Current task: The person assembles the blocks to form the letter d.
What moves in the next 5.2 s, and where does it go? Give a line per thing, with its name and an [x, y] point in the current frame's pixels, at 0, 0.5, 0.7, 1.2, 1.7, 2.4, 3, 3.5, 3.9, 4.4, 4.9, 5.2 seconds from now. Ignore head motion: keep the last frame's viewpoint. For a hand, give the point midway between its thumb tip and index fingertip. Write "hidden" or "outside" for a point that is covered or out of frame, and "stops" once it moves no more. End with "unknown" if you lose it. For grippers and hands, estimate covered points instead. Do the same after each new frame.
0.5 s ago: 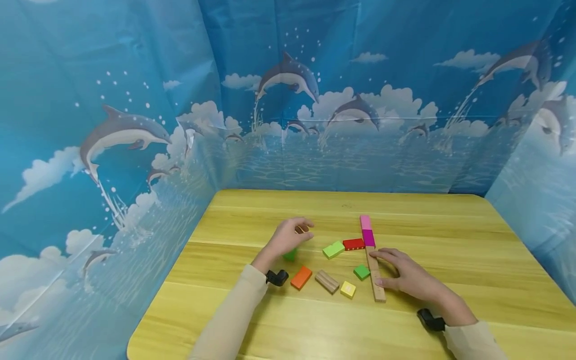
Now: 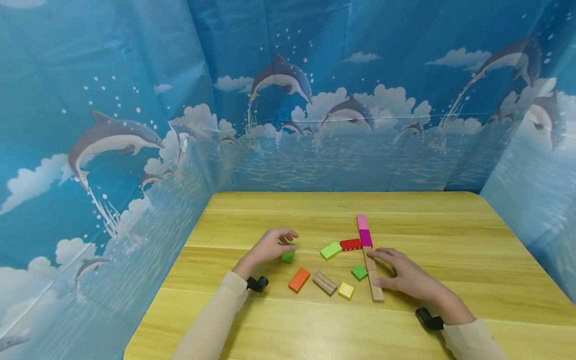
green rectangular block: [288, 256] [288, 256] [288, 256] [288, 252] [290, 253] [298, 256] [305, 259] [312, 265] [315, 267] stops

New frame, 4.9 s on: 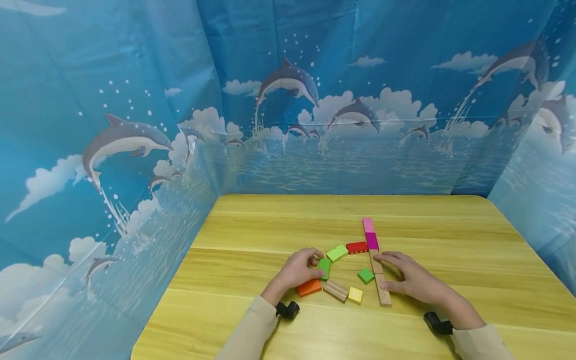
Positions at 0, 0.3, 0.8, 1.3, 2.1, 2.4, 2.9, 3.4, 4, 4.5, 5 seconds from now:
left hand: [338, 265] [339, 266] [339, 266] [339, 263] [346, 273] [350, 281] [354, 290] [353, 293] [350, 294] [347, 295] [345, 293]

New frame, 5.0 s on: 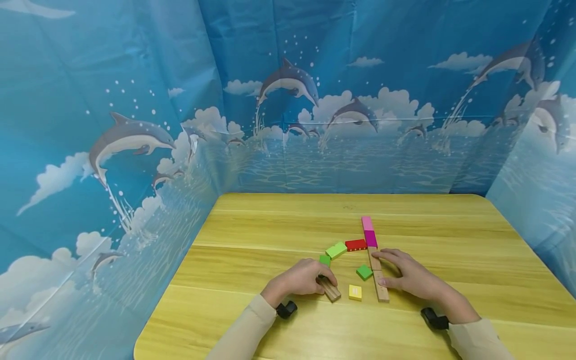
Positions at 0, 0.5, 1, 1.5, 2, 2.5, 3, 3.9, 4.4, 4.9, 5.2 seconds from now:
orange rectangular block: [308, 285] [308, 285] [308, 285] [308, 285] [308, 285] [308, 285] [307, 282] [306, 279] [312, 280] [322, 282] [329, 285]
left hand: [344, 289] [343, 289] [341, 284] [335, 276] [328, 275] [327, 280] [324, 287] [324, 282] [331, 282] [340, 283] [347, 286]

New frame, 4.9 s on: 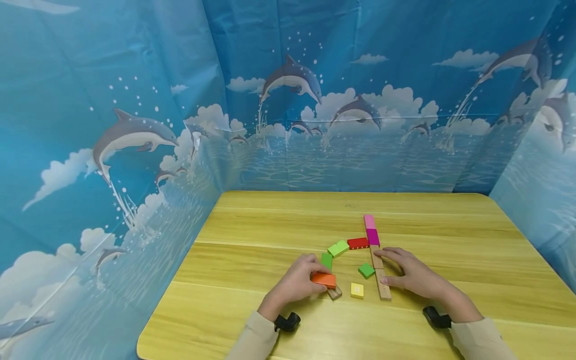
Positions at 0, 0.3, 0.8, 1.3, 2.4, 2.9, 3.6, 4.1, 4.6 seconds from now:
orange rectangular block: [324, 280] [331, 283] [341, 287] [351, 290] [357, 299] stops
yellow square block: [357, 290] [357, 290] [357, 290] [368, 292] [373, 293] stops
left hand: [342, 282] [349, 284] [358, 288] [368, 293] [376, 300] [374, 300] [373, 302] [366, 284] [358, 272]

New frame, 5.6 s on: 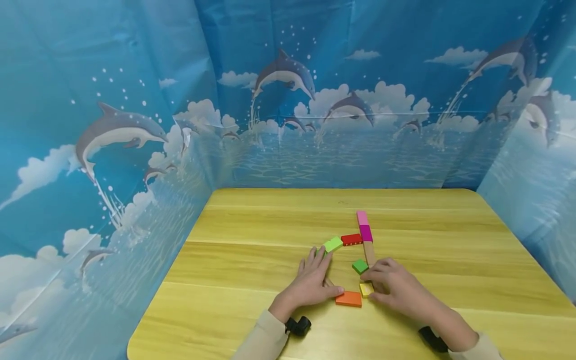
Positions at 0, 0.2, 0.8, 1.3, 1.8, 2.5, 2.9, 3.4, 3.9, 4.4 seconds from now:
right hand: [377, 289] [376, 291] [377, 291] [378, 296] [377, 301] [375, 302] [374, 302] [373, 297] [371, 278] [371, 268]

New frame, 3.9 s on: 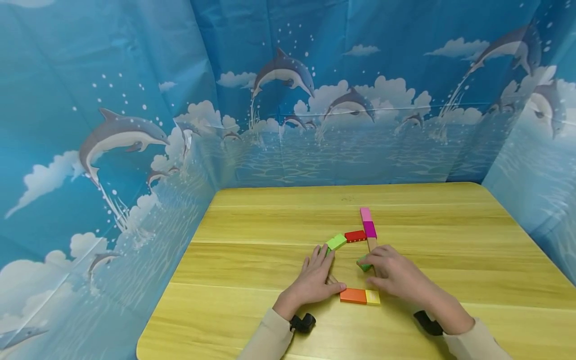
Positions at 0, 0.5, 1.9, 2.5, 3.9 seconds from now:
green square block: [364, 265] [364, 265] [362, 265] [365, 265] [393, 285]
right hand: [375, 274] [374, 264] [371, 266] [374, 268] [400, 289]

